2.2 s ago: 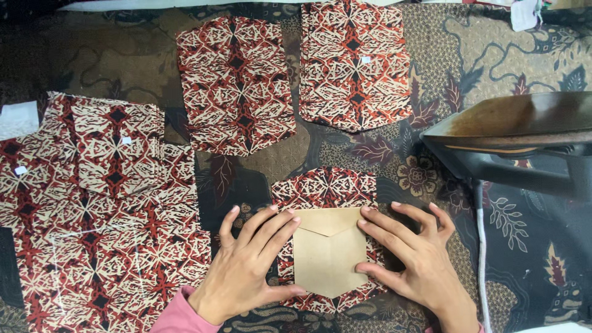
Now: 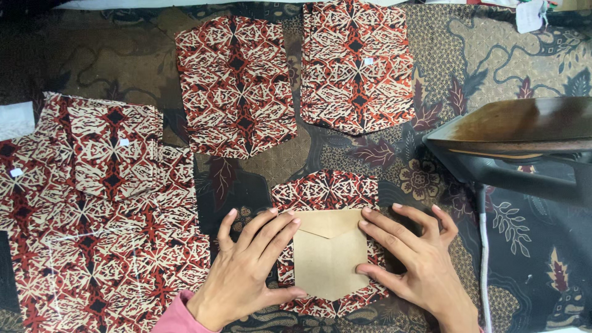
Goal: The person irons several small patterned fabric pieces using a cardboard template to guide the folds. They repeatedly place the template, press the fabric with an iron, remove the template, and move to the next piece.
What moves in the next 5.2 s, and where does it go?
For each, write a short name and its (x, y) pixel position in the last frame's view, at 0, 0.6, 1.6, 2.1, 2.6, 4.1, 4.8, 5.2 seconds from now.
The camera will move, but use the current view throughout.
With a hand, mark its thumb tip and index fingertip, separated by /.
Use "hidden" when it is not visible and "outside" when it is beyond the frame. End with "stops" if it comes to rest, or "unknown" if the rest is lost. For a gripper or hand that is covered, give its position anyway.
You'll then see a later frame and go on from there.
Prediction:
dark grey clothes iron: (520, 146) (520, 146) (520, 146) (520, 146) (520, 146) (520, 146) (514, 162) (404, 192)
left hand: (302, 297)/(292, 219) (304, 296)/(294, 220) (306, 295)/(295, 219) (305, 295)/(296, 219) (309, 298)/(297, 218) (313, 275)/(336, 210) (318, 272)/(336, 202) (317, 273)/(333, 204)
right hand: (358, 272)/(363, 223) (358, 270)/(363, 222) (359, 269)/(363, 220) (360, 268)/(362, 224) (363, 266)/(363, 226) (358, 200)/(357, 182) (508, 174)/(532, 154) (372, 198)/(403, 180)

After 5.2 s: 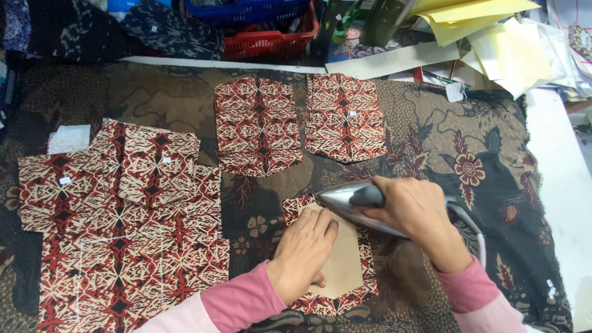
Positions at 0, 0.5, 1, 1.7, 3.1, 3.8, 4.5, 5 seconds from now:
dark grey clothes iron: (381, 205) (460, 200) (484, 175) (484, 175) (403, 194) (348, 201) (481, 167) (483, 171)
left hand: (318, 286)/(330, 220) (317, 286)/(330, 220) (316, 285)/(326, 221) (309, 199)/(308, 186) (322, 233)/(319, 205) (302, 257)/(302, 236) (304, 251)/(305, 232) (305, 253)/(305, 231)
right hand: (359, 210)/(379, 195) (459, 181)/(461, 170) (373, 233)/(371, 209) (334, 231)/(330, 200) (398, 201)/(415, 189) (322, 215)/(341, 199) (500, 177)/(492, 173) (332, 204)/(330, 189)

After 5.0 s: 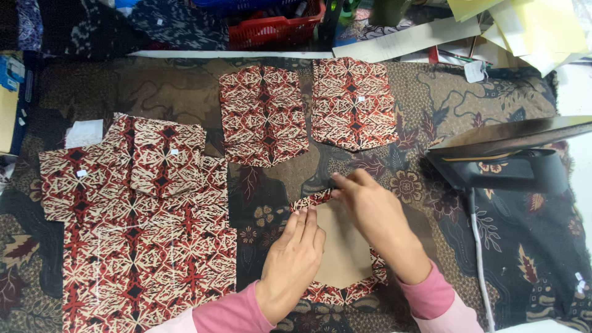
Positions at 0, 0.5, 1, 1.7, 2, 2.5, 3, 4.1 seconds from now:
dark grey clothes iron: (501, 157) (501, 157) (501, 157) (501, 147) (404, 228) (368, 217) (514, 157) (502, 158)
left hand: (312, 244)/(311, 222) (308, 216)/(313, 206) (307, 228)/(310, 218) (316, 256)/(325, 226) (315, 258)/(324, 225) (320, 264)/(323, 251) (331, 256)/(356, 221) (328, 253)/(370, 216)
right hand: (339, 195)/(337, 178) (340, 219)/(339, 213) (339, 234)/(335, 220) (513, 159)/(522, 150) (379, 233)/(409, 216) (340, 226)/(363, 210) (523, 168)/(515, 168) (364, 266)/(376, 240)

